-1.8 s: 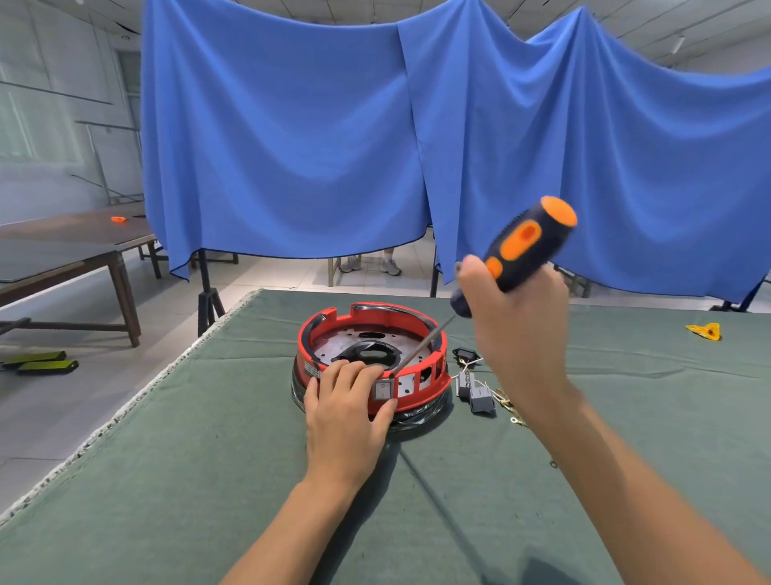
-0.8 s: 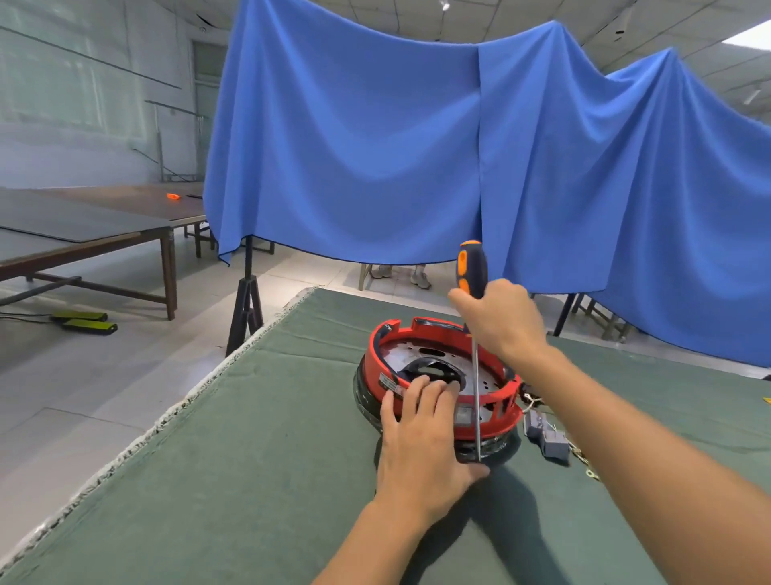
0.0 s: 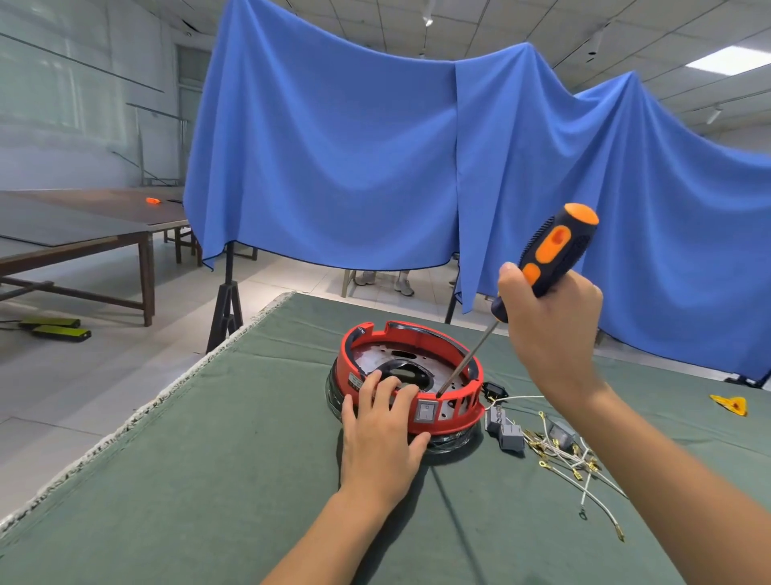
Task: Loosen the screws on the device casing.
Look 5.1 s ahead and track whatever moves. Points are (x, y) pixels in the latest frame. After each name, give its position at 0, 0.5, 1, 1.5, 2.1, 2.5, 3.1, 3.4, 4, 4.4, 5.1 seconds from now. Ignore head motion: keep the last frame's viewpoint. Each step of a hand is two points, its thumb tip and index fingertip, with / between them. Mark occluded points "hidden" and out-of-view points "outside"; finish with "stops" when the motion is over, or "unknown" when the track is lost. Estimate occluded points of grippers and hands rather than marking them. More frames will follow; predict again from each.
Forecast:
black and orange screwdriver: (536, 268) (539, 292) (530, 251) (470, 231) (536, 266) (533, 269) (472, 238) (434, 224) (389, 231) (541, 264) (566, 281)
right hand: (509, 269)/(512, 304) (507, 290)/(515, 329) (505, 258)/(515, 289) (454, 236)/(464, 262) (504, 258)/(499, 294) (500, 259)/(494, 292) (454, 242)/(474, 275) (421, 236)/(438, 260) (377, 239)/(400, 256) (516, 261)/(529, 303) (535, 272)/(540, 314)

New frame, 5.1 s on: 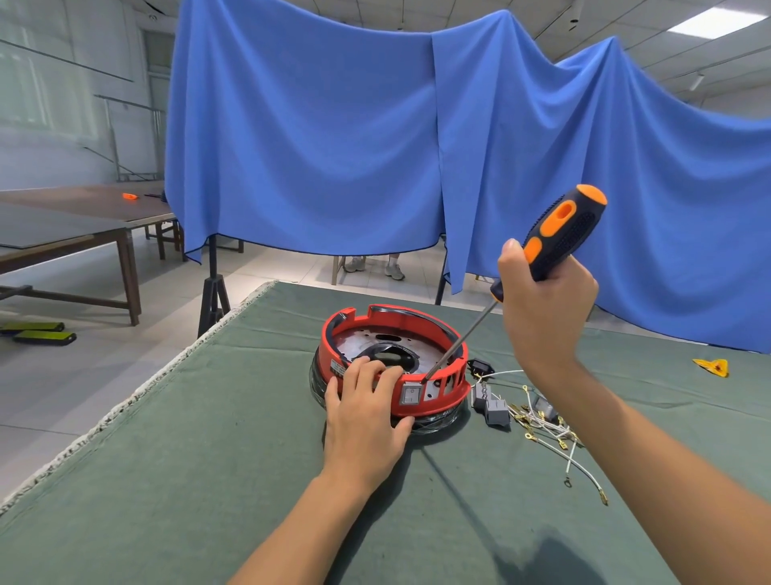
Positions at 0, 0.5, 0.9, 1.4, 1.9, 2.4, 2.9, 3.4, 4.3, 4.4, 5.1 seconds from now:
black and orange screwdriver: (540, 251) (521, 263) (474, 255) (561, 289) (613, 381) (611, 403) (598, 399) (566, 361) (588, 374) (585, 360) (576, 346)
right hand: (508, 244)/(514, 286) (489, 254)/(503, 295) (455, 255)/(474, 290) (534, 278)/(526, 307) (597, 359)/(574, 376) (598, 382)/(572, 394) (586, 383)/(560, 388) (554, 347)/(537, 362) (577, 360)/(556, 368) (572, 349)/(547, 360) (561, 334)/(543, 350)

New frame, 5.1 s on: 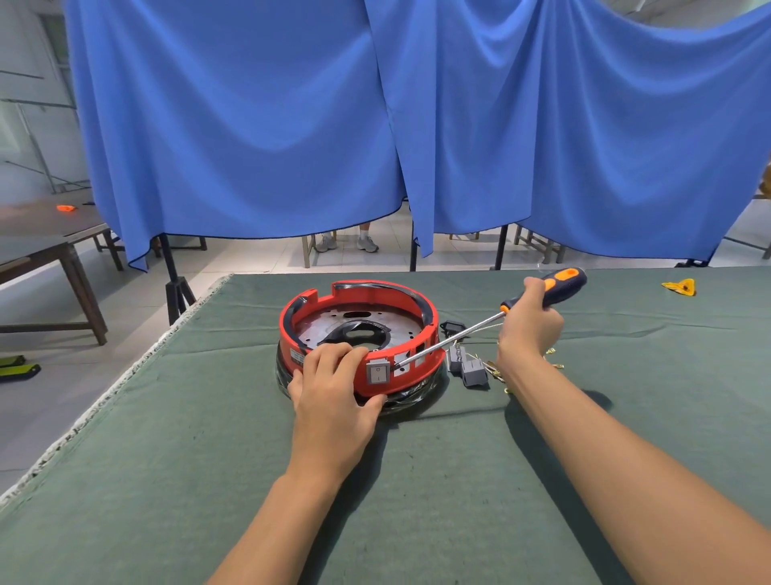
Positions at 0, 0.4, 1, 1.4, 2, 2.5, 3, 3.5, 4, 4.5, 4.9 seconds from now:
black and orange screwdriver: (545, 291) (575, 314) (542, 318) (557, 326) (530, 315) (499, 309) (526, 301) (478, 199) (424, 180) (419, 180) (426, 181)
right hand: (528, 280)/(511, 300) (561, 300)/(534, 321) (527, 309)/(507, 322) (542, 314)/(521, 328) (516, 307)/(499, 323) (492, 306)/(481, 325) (513, 294)/(497, 315) (447, 191)/(455, 243) (389, 177)/(411, 224) (386, 180)/(413, 228) (397, 181)/(418, 227)

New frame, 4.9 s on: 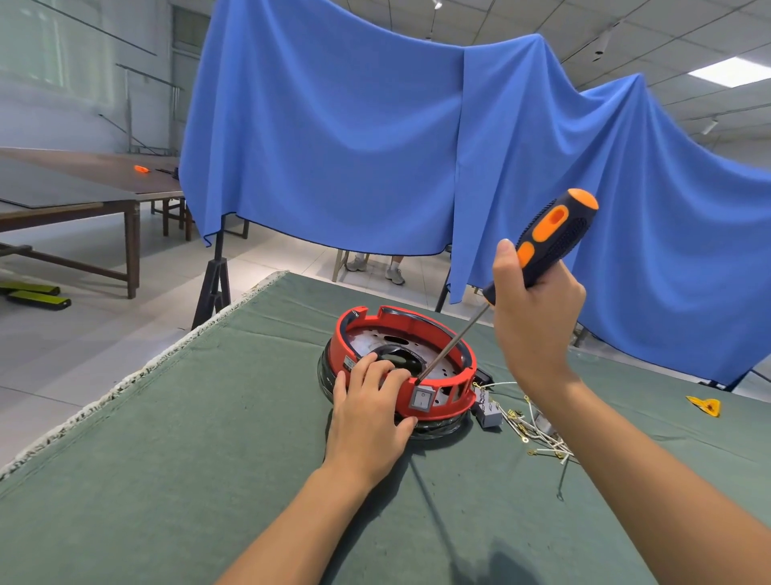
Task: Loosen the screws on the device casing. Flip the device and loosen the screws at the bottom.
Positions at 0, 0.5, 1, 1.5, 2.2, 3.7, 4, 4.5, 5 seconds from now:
black and orange screwdriver: (530, 253) (457, 245) (416, 252) (600, 299) (566, 403) (536, 411) (538, 402) (581, 386) (631, 380)
round red and metal device casing: (400, 369) (403, 368) (398, 372) (400, 371) (412, 370) (402, 373) (424, 346) (451, 358) (460, 397)
small grey square switch: (422, 398) (422, 398) (422, 398) (428, 405) (429, 404) (492, 389) stops
left hand: (416, 411)/(410, 366) (420, 416)/(411, 369) (424, 418)/(408, 377) (428, 422)/(426, 384) (427, 417)/(429, 396) (435, 431)/(412, 392) (441, 349)/(403, 355) (373, 326)/(393, 333) (343, 343)/(389, 358)
right hand: (503, 245)/(515, 288) (440, 243)/(453, 281) (398, 247)/(418, 276) (580, 283)/(552, 316) (552, 371)/(528, 393) (512, 416)/(529, 396) (526, 409)/(524, 374) (531, 358)/(557, 361) (600, 348)/(582, 315)

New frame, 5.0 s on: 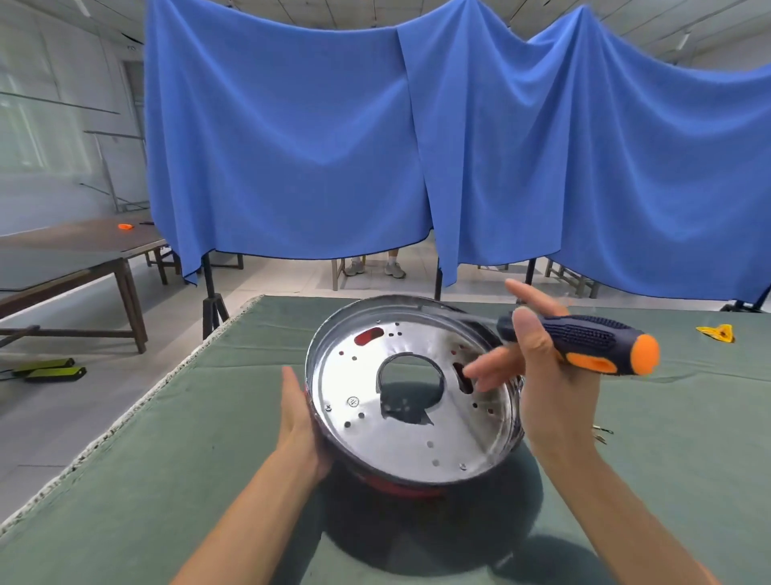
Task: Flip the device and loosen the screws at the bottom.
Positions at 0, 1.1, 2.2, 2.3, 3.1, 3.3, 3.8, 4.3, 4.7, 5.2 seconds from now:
black and orange screwdriver: (566, 339) (524, 320) (508, 296) (500, 299) (510, 307) (503, 306) (428, 254) (385, 226) (368, 225) (379, 245)
round red and metal device casing: (413, 392) (444, 470) (409, 496) (408, 496) (400, 499) (399, 497) (398, 496) (409, 487) (403, 482) (404, 472)
left hand: (297, 360)/(351, 363) (354, 344)/(367, 375) (340, 396)/(362, 393) (338, 398)/(359, 394) (336, 398)/(359, 389) (335, 399)/(359, 389) (337, 397)/(353, 393) (379, 363)/(390, 356) (377, 360)/(379, 382) (380, 372)/(378, 386)
right hand: (524, 312)/(510, 279) (485, 304)/(463, 336) (478, 282)/(458, 316) (472, 286)/(456, 323) (475, 293)/(472, 328) (471, 295)/(468, 327) (403, 259)/(422, 293) (369, 239)/(387, 245) (333, 229)/(372, 247) (379, 202)/(380, 211)

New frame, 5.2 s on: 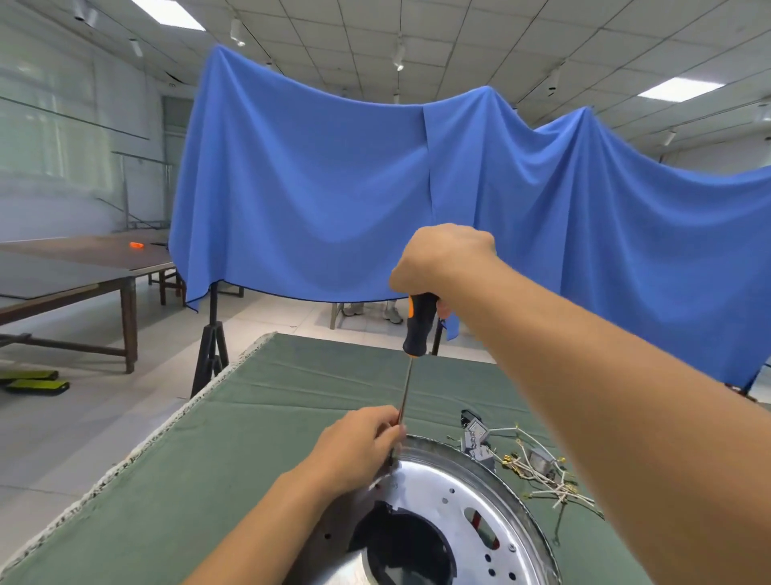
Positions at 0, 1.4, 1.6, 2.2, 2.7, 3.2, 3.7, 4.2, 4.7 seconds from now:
black and orange screwdriver: (419, 314) (404, 318) (416, 317) (411, 324) (410, 326) (424, 329) (414, 333) (429, 328) (430, 329)
round red and metal device casing: (419, 531) (418, 531) (423, 530) (419, 535) (419, 539) (420, 545) stops
left hand: (402, 427)/(399, 441) (369, 444)/(384, 448) (376, 446)/(388, 446) (374, 446)/(386, 444) (370, 446)/(383, 445) (376, 451)/(387, 446) stops
right hand: (423, 277)/(424, 286) (390, 292)/(394, 283) (378, 281)/(420, 288) (395, 301)/(402, 287) (382, 309)/(401, 274) (395, 288)/(429, 294) (410, 307)/(409, 304) (401, 313)/(427, 300) (400, 290)/(439, 308)

